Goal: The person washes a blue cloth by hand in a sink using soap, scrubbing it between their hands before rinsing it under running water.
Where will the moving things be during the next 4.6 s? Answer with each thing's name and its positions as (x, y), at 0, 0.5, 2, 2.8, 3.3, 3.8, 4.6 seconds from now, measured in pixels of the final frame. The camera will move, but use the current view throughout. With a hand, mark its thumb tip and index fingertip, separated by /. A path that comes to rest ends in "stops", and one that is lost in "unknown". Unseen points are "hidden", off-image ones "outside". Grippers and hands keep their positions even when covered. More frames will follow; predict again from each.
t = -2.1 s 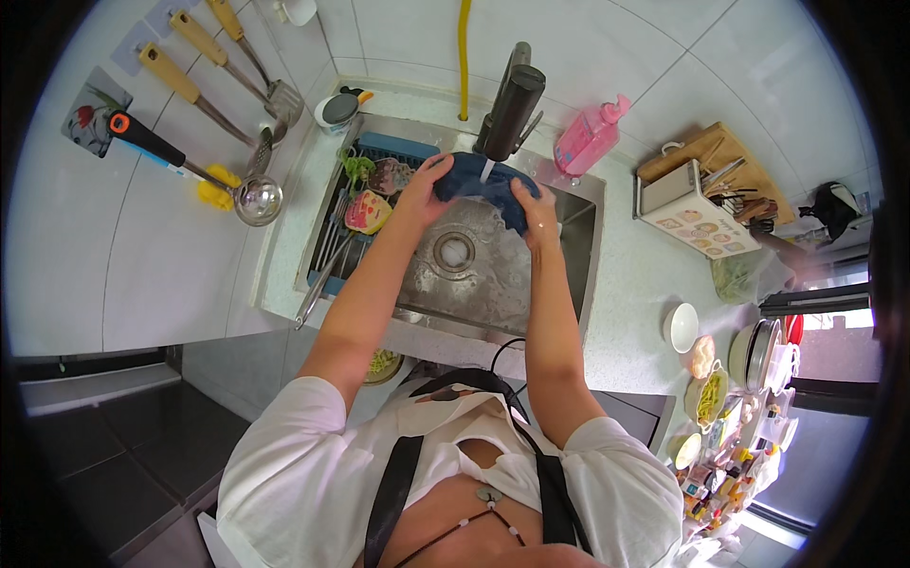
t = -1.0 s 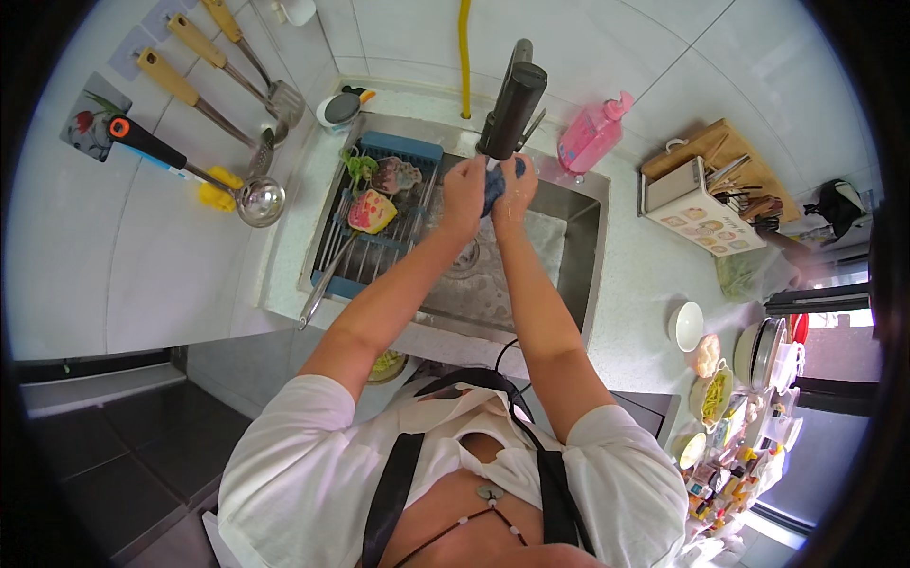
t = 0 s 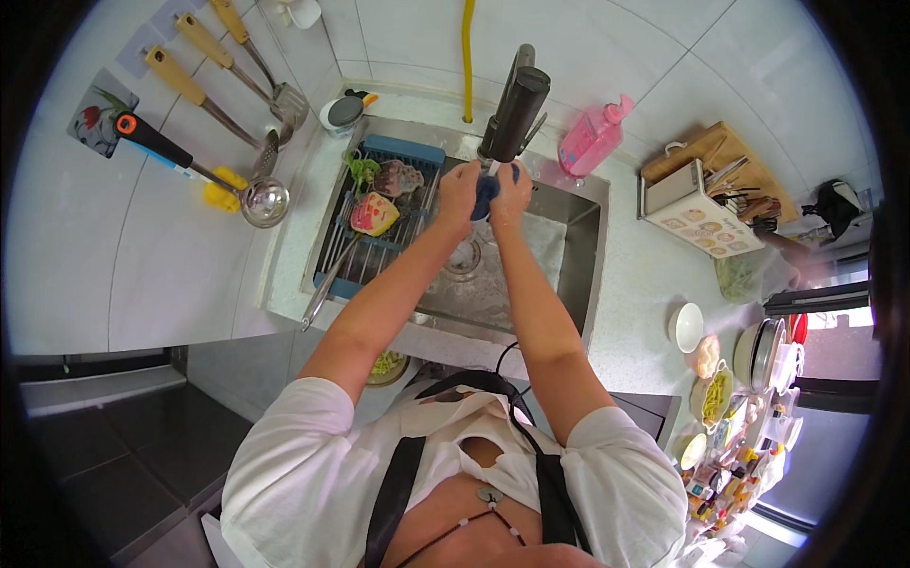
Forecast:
blue cloth: (485, 192) (500, 185) (482, 191) (497, 188) (496, 187) (493, 180) (465, 184)
left hand: (474, 160)/(480, 173) (454, 162)/(452, 153) (453, 153)/(466, 159) (482, 142)/(493, 153) (487, 150)/(491, 172) (464, 161)/(464, 151) (436, 145)/(453, 138)
right hand: (507, 161)/(501, 164) (538, 179)/(545, 164) (502, 176)/(503, 168) (500, 174)/(506, 169) (516, 155)/(506, 156) (539, 190)/(535, 182) (478, 208)/(492, 188)

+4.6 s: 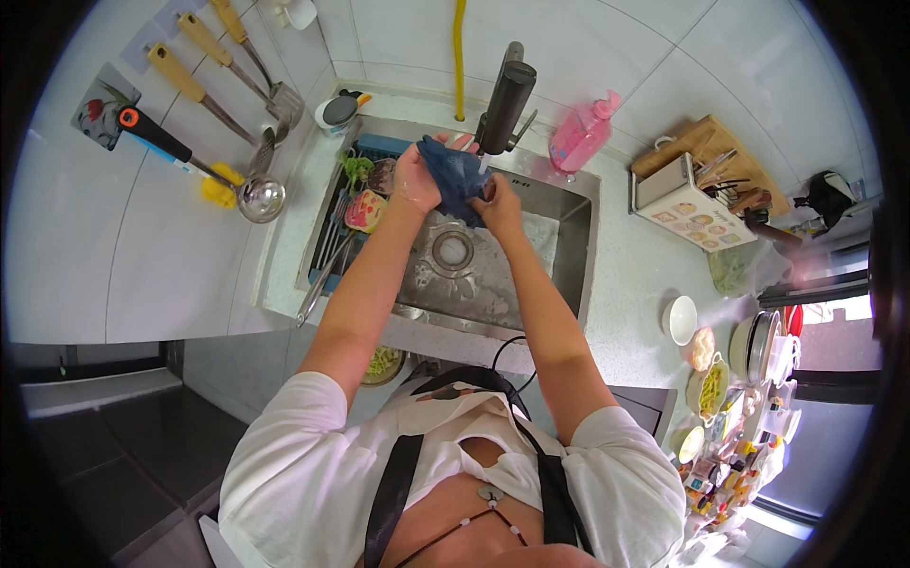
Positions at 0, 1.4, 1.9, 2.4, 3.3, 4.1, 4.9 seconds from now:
blue cloth: (458, 180) (473, 195) (481, 181) (476, 184) (475, 188) (476, 184) (471, 197)
left hand: (430, 142)/(446, 134) (447, 167)/(469, 181) (459, 157)/(462, 153) (456, 151)/(469, 157) (461, 156)/(472, 165) (466, 151)/(476, 161) (452, 170)/(471, 184)
right hand: (472, 204)/(485, 185) (483, 165)/(485, 169) (509, 167)/(514, 157) (498, 162)/(497, 163) (497, 156)/(498, 162) (470, 187)/(486, 168) (474, 201)/(476, 180)

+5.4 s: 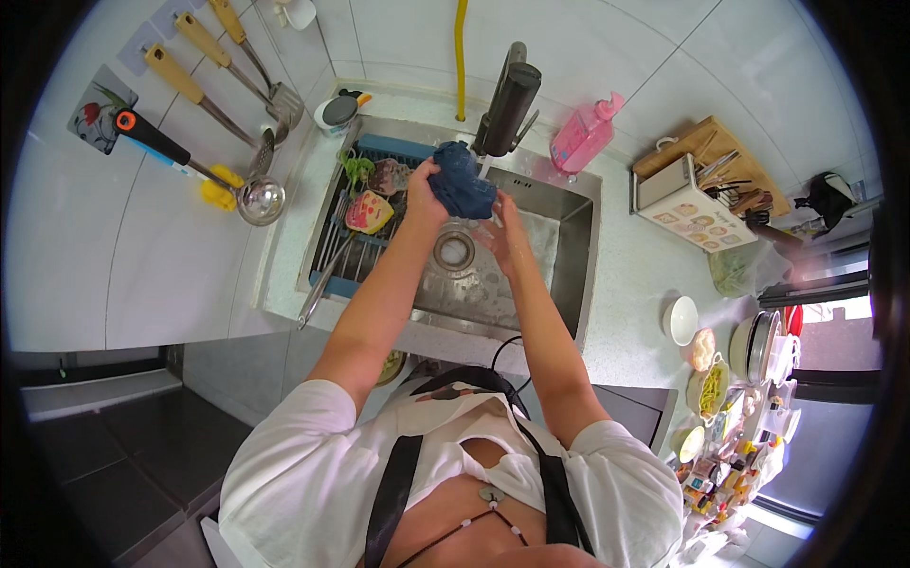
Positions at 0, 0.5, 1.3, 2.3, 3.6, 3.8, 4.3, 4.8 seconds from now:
blue cloth: (462, 182) (471, 195) (473, 194) (479, 182) (481, 187) stops
left hand: (438, 165)/(447, 151) (433, 165)/(454, 174) (449, 165)/(460, 171) (472, 152)/(479, 165) (459, 158)/(465, 152) (462, 152)/(469, 158) (474, 156)/(478, 161) (455, 173)/(458, 170)
right hand: (504, 199)/(495, 195) (493, 197)/(494, 175) (487, 178)/(492, 166) (480, 170)/(487, 168) (483, 181)/(508, 156) (486, 174)/(496, 163) (477, 178)/(486, 176) (516, 154)/(510, 155)

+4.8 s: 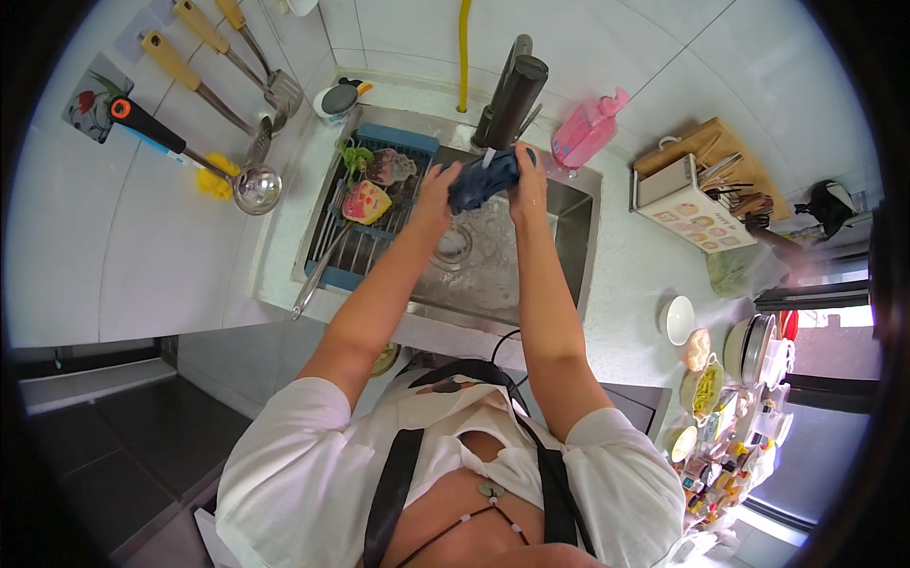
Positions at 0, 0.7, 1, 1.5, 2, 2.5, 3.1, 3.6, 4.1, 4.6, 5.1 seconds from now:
blue cloth: (485, 179) (481, 203) (467, 201) (472, 178) (477, 181) (475, 177) (481, 167) (484, 171) (469, 175) (477, 178) (475, 185)
left hand: (455, 163)/(459, 160) (464, 179)/(468, 160) (454, 166)/(466, 164) (450, 148)/(475, 159) (464, 147)/(476, 152) (463, 144)/(474, 153) (461, 151)/(468, 155) (482, 130)/(496, 141) (469, 136)/(477, 149) (447, 159)/(469, 165) (469, 145)/(482, 150)
right hand: (519, 146)/(513, 147) (523, 202)/(503, 181) (479, 201)/(478, 185) (487, 175)/(497, 163) (475, 168)/(487, 170) (470, 165)/(481, 169) (509, 126)/(506, 135) (478, 178)/(498, 161) (482, 143)/(483, 138) (510, 140)/(501, 137) (477, 166)/(476, 154)

